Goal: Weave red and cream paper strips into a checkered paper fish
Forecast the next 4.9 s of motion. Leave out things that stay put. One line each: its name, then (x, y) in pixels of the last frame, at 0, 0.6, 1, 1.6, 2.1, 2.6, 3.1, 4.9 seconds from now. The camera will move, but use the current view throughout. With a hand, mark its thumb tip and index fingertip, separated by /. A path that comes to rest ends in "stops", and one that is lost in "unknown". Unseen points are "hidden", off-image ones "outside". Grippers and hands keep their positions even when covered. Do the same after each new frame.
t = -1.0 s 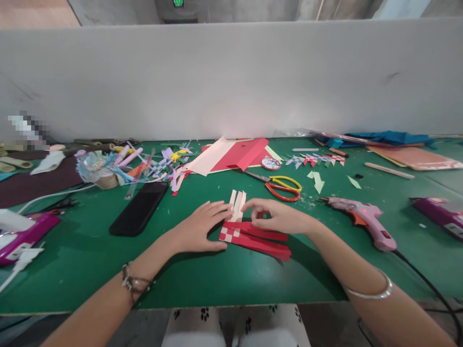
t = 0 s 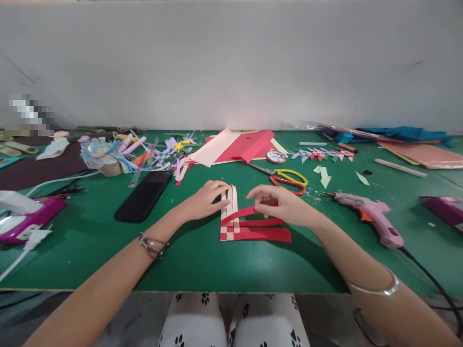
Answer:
pink hot glue gun: (371, 210) (371, 210) (371, 210) (371, 210) (371, 210) (371, 210) (371, 210) (380, 198)
left hand: (230, 201)/(233, 191) (232, 203)/(232, 189) (230, 197)/(230, 187) (226, 188)/(225, 182) (225, 189)/(227, 174) (223, 190)/(221, 191) (225, 190)/(226, 180) (219, 200)/(211, 216)
right hand: (254, 208)/(248, 204) (251, 209)/(244, 203) (250, 209)/(244, 203) (250, 208)/(244, 202) (252, 205)/(248, 197) (253, 207)/(248, 198) (257, 212)/(248, 211) (377, 219)/(376, 211)

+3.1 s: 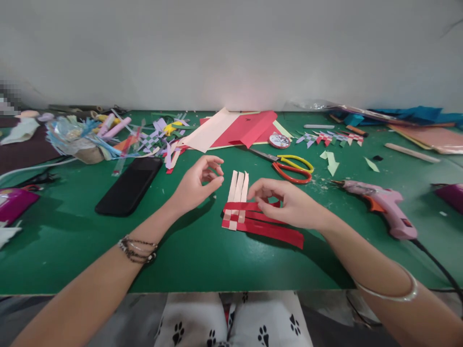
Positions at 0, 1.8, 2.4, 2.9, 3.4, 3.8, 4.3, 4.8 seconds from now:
pink hot glue gun: (381, 199) (400, 187) (278, 191) (274, 192) (269, 194) (271, 194) (281, 195) (290, 196)
left hand: (223, 179)/(224, 168) (216, 191)/(208, 208) (209, 189)/(201, 205) (210, 188)/(201, 206) (210, 189)/(202, 207) (210, 189)/(202, 207) (210, 188)/(212, 189) (209, 188)/(209, 185)
right hand: (260, 205)/(250, 204) (395, 210)/(391, 201) (274, 212)/(288, 197) (274, 213)/(283, 199) (277, 214)/(280, 200) (281, 214)/(283, 201) (292, 217)/(293, 204) (302, 218)/(300, 204)

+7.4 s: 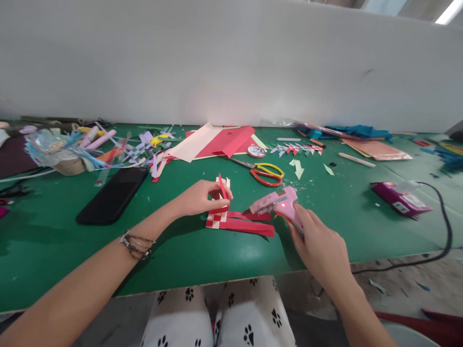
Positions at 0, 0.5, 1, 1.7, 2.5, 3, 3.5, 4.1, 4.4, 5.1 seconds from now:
pink hot glue gun: (282, 202) (286, 203) (290, 206) (289, 204) (290, 205) (292, 206) (287, 205) (297, 208) (308, 210) (333, 184)
left hand: (229, 202)/(229, 203) (231, 201)/(231, 201) (232, 203)/(232, 201) (214, 187)/(215, 189) (205, 184)/(207, 186) (207, 185)/(208, 187) (206, 185)/(207, 187) (206, 186)/(207, 187) (206, 186)/(207, 188) (215, 191)/(214, 193)
right hand: (291, 221)/(290, 210) (295, 222)/(294, 211) (299, 224)/(298, 212) (297, 223)/(297, 212) (299, 224)/(298, 213) (295, 225)/(299, 213) (292, 226)/(295, 212) (304, 229)/(304, 217) (314, 232)/(315, 220) (325, 195)/(336, 199)

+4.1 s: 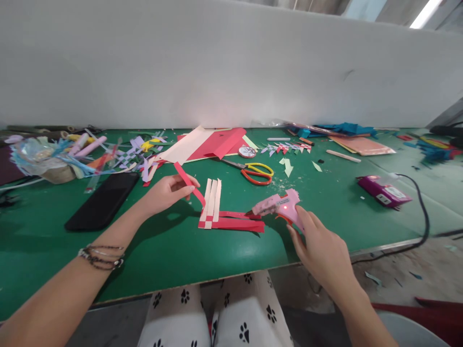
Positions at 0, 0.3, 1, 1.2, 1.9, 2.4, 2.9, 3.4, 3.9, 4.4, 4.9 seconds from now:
red and cream woven paper strips: (216, 217) (217, 217) (216, 216) (217, 217) (217, 214) (219, 213) (222, 214) (230, 213) stops
pink hot glue gun: (284, 204) (295, 206) (319, 180) (313, 183) stops
left hand: (195, 187)/(197, 188) (194, 187)/(196, 189) (204, 191)/(204, 193) (207, 197)/(208, 200) (204, 208)/(209, 193) (206, 227)/(210, 198) (208, 230)/(208, 206) (217, 262)/(225, 246) (228, 273)/(228, 236) (229, 272)/(228, 234) (224, 270)/(227, 232)
right hand: (291, 224)/(292, 212) (301, 226)/(302, 215) (312, 190)/(322, 194) (305, 183)/(316, 185) (227, 188)/(223, 184) (245, 192)/(241, 191) (250, 194)/(248, 194) (257, 194)/(254, 193) (260, 196)/(257, 192) (263, 195)/(259, 193) (263, 197)/(256, 196)

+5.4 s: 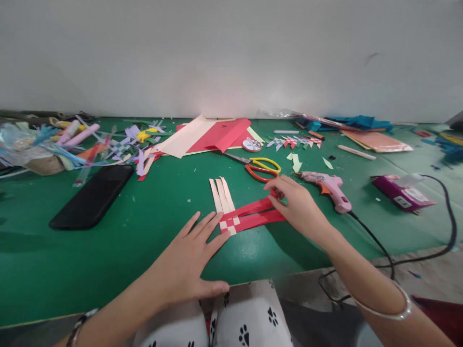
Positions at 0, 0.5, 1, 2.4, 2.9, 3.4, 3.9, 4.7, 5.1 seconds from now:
red and cream woven paper strips: (234, 213) (234, 213) (235, 214) (238, 216) (239, 215) (240, 216) (239, 216) (242, 218) (245, 217)
left hand: (228, 290)/(230, 236) (226, 287)/(229, 236) (225, 286)/(229, 237) (221, 280)/(230, 236) (223, 280)/(229, 235) (308, 264)/(285, 222) (310, 261)/(281, 219) (309, 262)/(279, 219) (306, 262)/(279, 221)
right hand: (274, 196)/(264, 194) (276, 199)/(266, 198) (275, 198)/(269, 198) (284, 205)/(277, 202) (286, 201)/(278, 197) (281, 201)/(274, 194) (279, 201)/(273, 192) (262, 187)/(255, 176) (227, 187)/(219, 177)

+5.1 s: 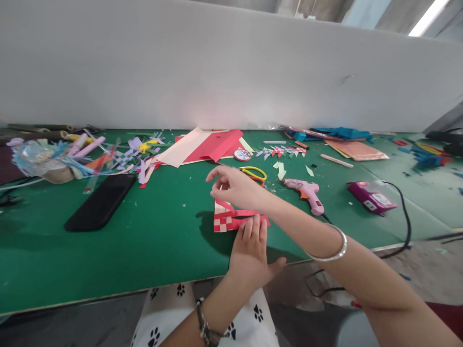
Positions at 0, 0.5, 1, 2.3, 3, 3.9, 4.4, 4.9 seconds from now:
left hand: (283, 257)/(263, 223) (284, 259)/(263, 234) (254, 267)/(256, 249) (227, 225)/(224, 202) (227, 227)/(224, 203) (228, 225)/(225, 203) (219, 249)/(221, 224) (214, 246)/(219, 223)
right hand: (214, 193)/(208, 186) (197, 199)/(190, 190) (227, 194)/(225, 185) (263, 206)/(264, 201) (264, 210)/(262, 204) (267, 207)/(260, 205) (225, 240)/(223, 222) (228, 232)/(233, 218)

